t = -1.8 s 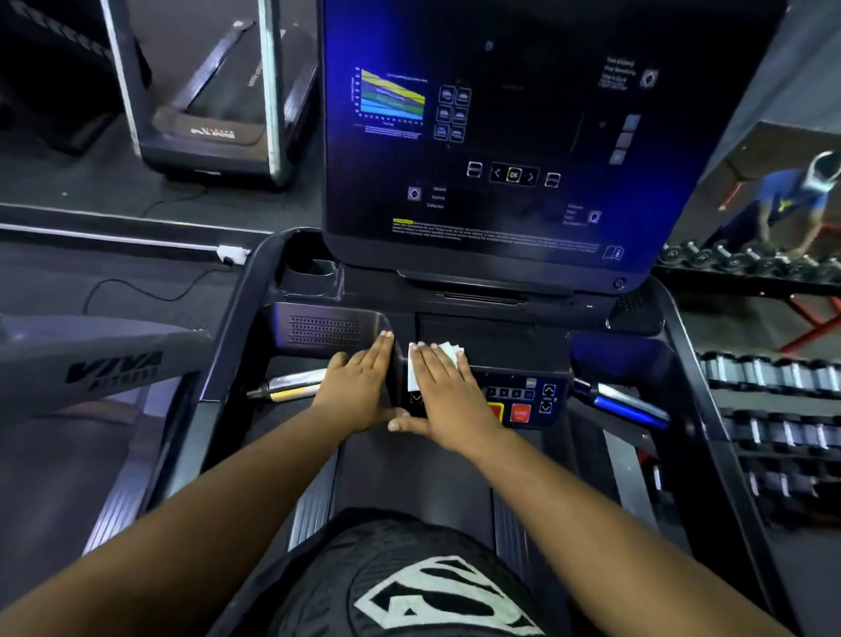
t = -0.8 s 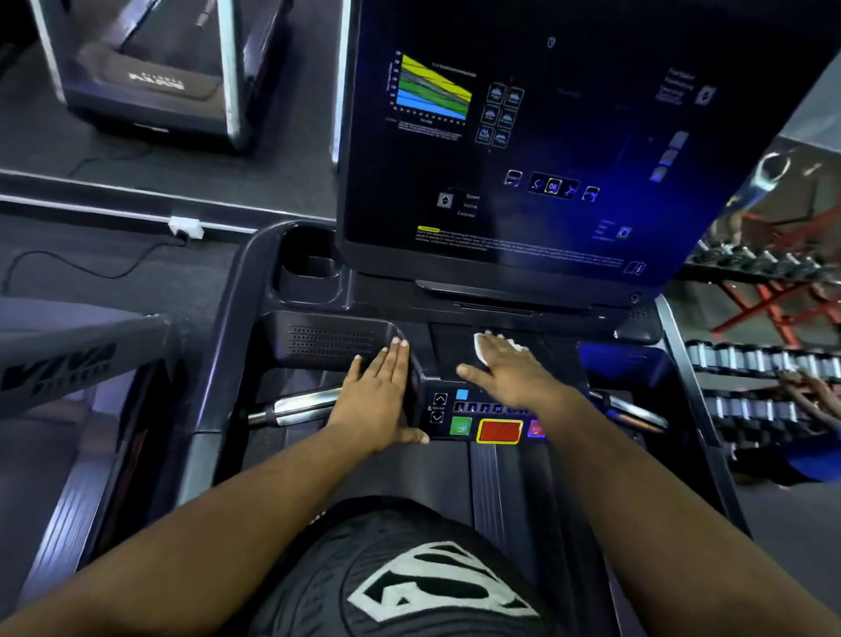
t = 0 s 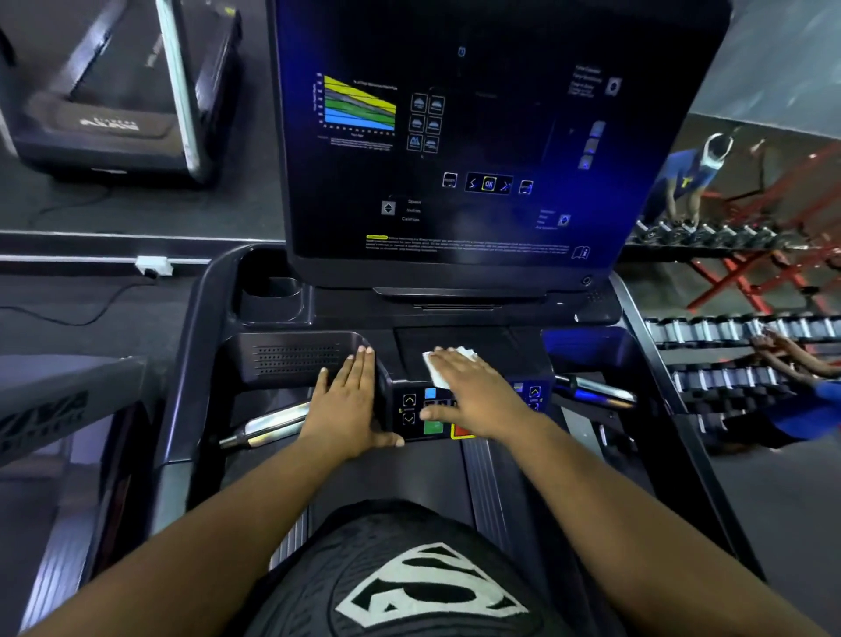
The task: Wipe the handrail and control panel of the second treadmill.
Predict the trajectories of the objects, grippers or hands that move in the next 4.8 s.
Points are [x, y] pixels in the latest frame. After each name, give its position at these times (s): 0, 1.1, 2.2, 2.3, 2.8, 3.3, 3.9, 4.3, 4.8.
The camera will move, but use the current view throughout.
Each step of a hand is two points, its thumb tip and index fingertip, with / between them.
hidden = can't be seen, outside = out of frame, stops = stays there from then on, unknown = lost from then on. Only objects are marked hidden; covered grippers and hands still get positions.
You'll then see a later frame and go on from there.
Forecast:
white cleaning wipe: [448, 365] [540, 347] [448, 346] [443, 357] [530, 366] [582, 385] [562, 380] [582, 384] [600, 392]
left hand: [406, 440]/[363, 346] [458, 426]/[463, 346] [430, 411]/[413, 353] [426, 410]/[415, 348] [452, 408]/[455, 346] [524, 414]/[536, 347] [543, 414]/[548, 343] stops
right hand: [418, 412]/[431, 351] [511, 369]/[521, 330] [409, 381]/[428, 336] [416, 407]/[421, 350] [481, 402]/[511, 354] [542, 414]/[564, 374] [564, 372]/[560, 375] [574, 381]/[577, 384] [586, 393]/[593, 386]

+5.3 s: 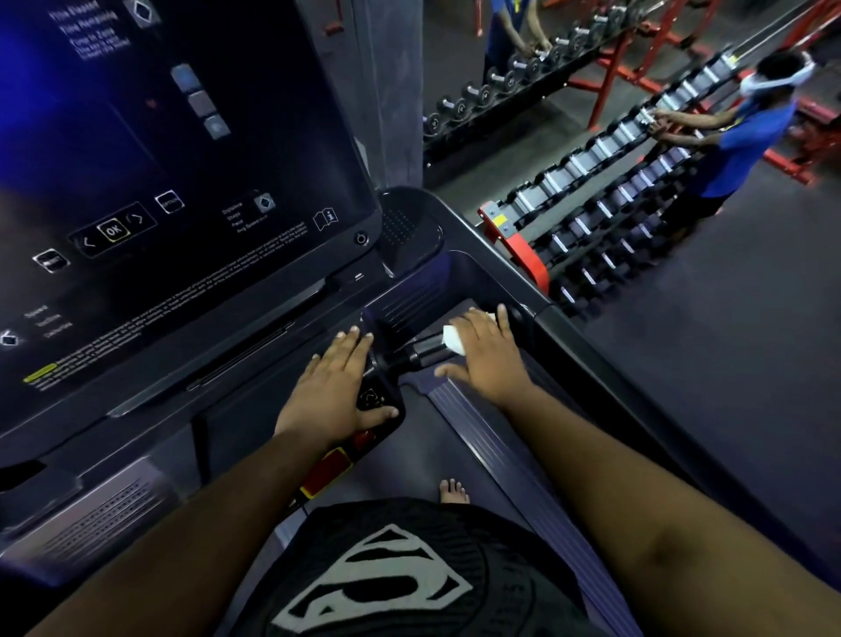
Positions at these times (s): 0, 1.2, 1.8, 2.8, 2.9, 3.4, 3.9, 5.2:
white cleaning wipe: [463, 335] [462, 336] [446, 338] [493, 370] [481, 370] [492, 327] [458, 329] [192, 140]
left hand: [396, 407]/[363, 328] [398, 409]/[363, 329] [398, 407]/[365, 327] [398, 407]/[364, 327] [398, 407]/[364, 327] [397, 405]/[364, 326] [397, 406]/[363, 327] [177, 243]/[106, 143]
right hand: [433, 365]/[455, 329] [440, 348]/[459, 327] [429, 375]/[448, 337] [494, 382]/[479, 371] [480, 369]/[469, 361] [475, 334]/[491, 320] [427, 376]/[440, 330] [179, 113]/[207, 130]

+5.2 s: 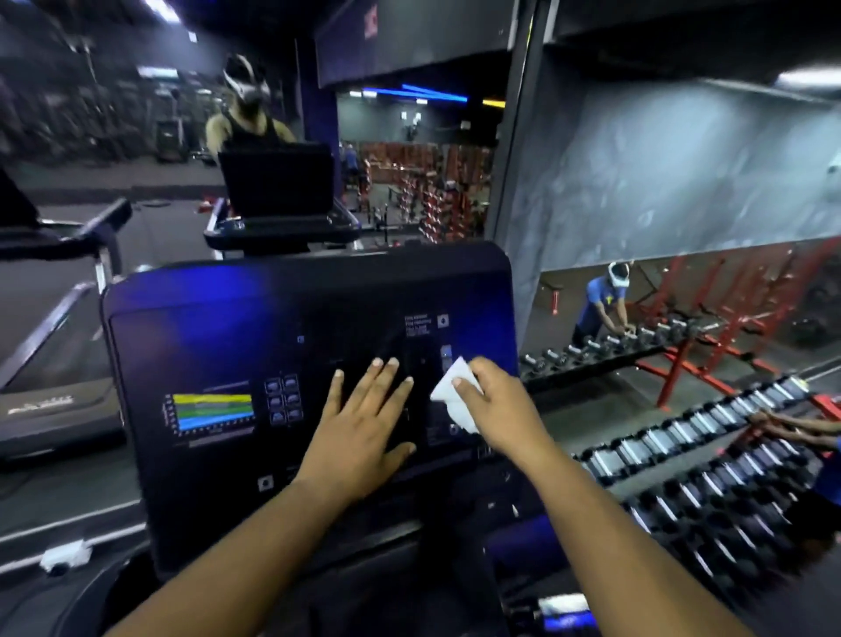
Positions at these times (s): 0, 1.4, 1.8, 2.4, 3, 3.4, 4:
white cleaning wipe: [459, 394] [375, 282] [318, 277] [182, 278] [172, 346] [235, 326] [305, 410]
left hand: [409, 448]/[402, 380] [343, 371]/[314, 301] [278, 384]/[242, 314] [170, 436]/[124, 367] [155, 459]/[103, 383] [166, 455]/[133, 381] [252, 428]/[228, 360]
right hand: [458, 379]/[470, 391] [346, 358]/[362, 267] [274, 357]/[305, 261] [158, 367]/[155, 263] [153, 456]/[148, 339] [198, 429]/[218, 318] [300, 497]/[287, 399]

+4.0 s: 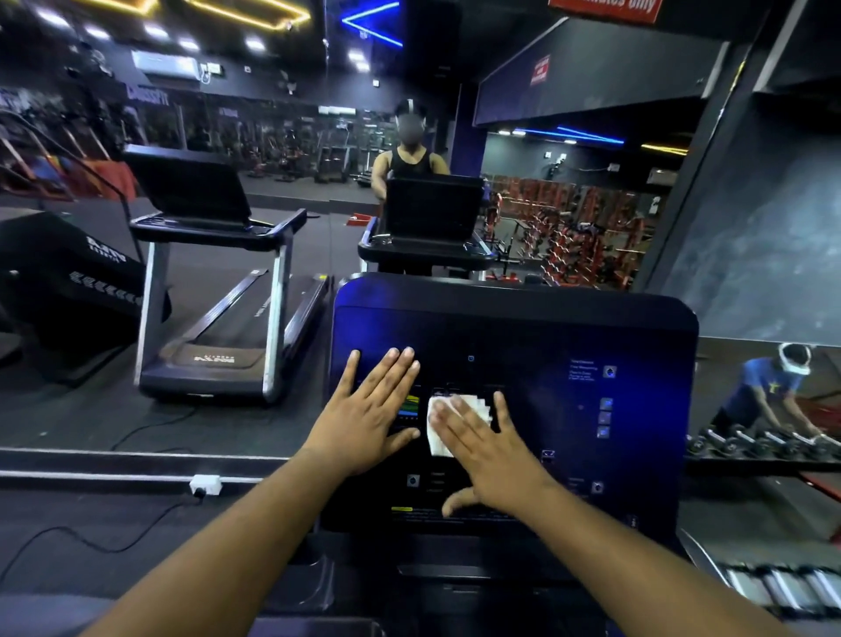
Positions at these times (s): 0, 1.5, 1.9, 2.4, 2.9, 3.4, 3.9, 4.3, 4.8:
white cleaning wipe: [457, 424] [538, 421] [581, 371] [621, 355] [655, 356] [657, 385] [622, 493] [667, 395] [614, 373]
left hand: [413, 427]/[406, 362] [498, 422]/[492, 361] [499, 422]/[492, 362] [505, 422]/[493, 360] [509, 422]/[494, 359] [512, 422]/[496, 360] [515, 428]/[499, 364] [521, 430]/[503, 368] [518, 435]/[504, 371]
right hand: [441, 505]/[441, 409] [515, 490]/[527, 407] [527, 434]/[568, 359] [551, 404]/[611, 340] [581, 393]/[641, 339] [587, 416]/[642, 369] [577, 543]/[601, 479] [600, 427]/[656, 381] [554, 421]/[600, 355]

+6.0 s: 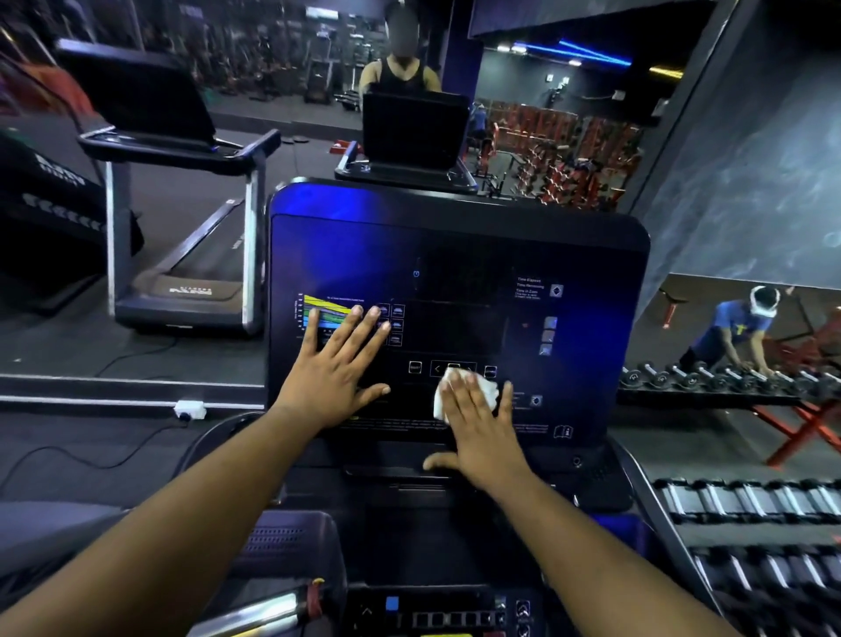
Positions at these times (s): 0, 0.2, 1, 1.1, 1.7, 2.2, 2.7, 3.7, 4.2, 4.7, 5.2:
white cleaning wipe: [464, 395] [463, 294] [403, 286] [377, 351] [292, 318] [368, 444] [387, 459] [598, 439] [603, 364] [607, 363] [589, 431]
left hand: [385, 384]/[381, 322] [382, 385]/[376, 322] [336, 386]/[319, 320] [312, 389]/[292, 325] [268, 416]/[245, 339] [299, 458]/[300, 381] [344, 463]/[353, 396] [479, 464]/[502, 416] [500, 461]/[519, 407] [520, 456]/[532, 384] [546, 474]/[558, 408]
right hand: [422, 460]/[449, 381] [415, 348]/[448, 278] [360, 365]/[386, 275] [355, 435]/[356, 341] [263, 399]/[271, 302] [345, 525]/[356, 436] [358, 538]/[370, 453] [530, 457]/[594, 429] [546, 406]/[593, 354] [560, 397]/[596, 353] [601, 443]/[588, 425]

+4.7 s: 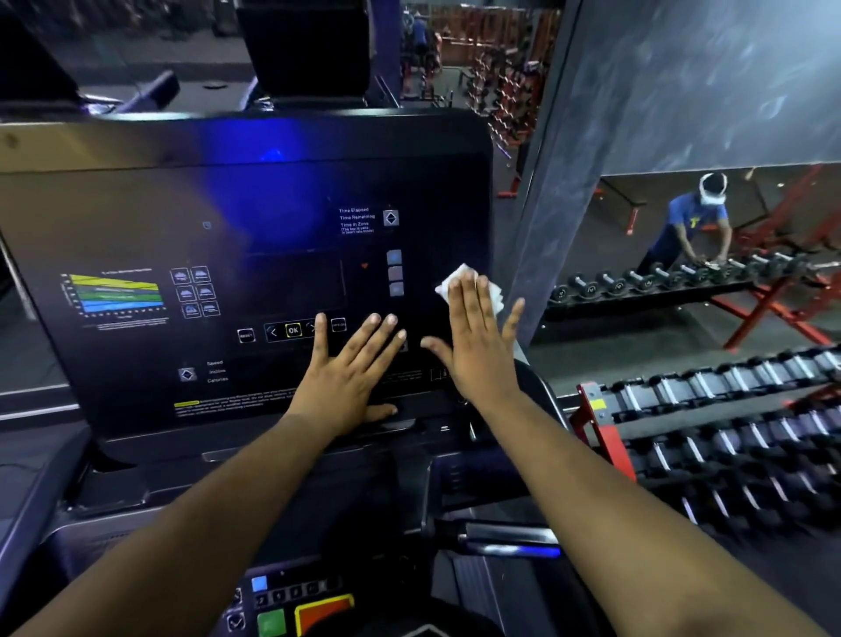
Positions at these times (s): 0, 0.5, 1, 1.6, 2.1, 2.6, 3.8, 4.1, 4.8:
white cleaning wipe: [470, 292] [461, 369] [466, 543] outside [601, 634] [630, 572] outside [665, 635] outside
left hand: [395, 406]/[394, 329] [416, 422]/[419, 352] [470, 556]/[481, 542] [542, 629]/[528, 627] [596, 591]/[593, 599] [564, 563]/[586, 494] [560, 570]/[613, 534] [582, 608]/[641, 570] outside
right hand: [425, 338]/[459, 282] [475, 379]/[460, 362] [473, 571]/[468, 545] outside/[550, 629] [613, 625]/[610, 600] [630, 600]/[630, 552] outside outside/[649, 609] outside

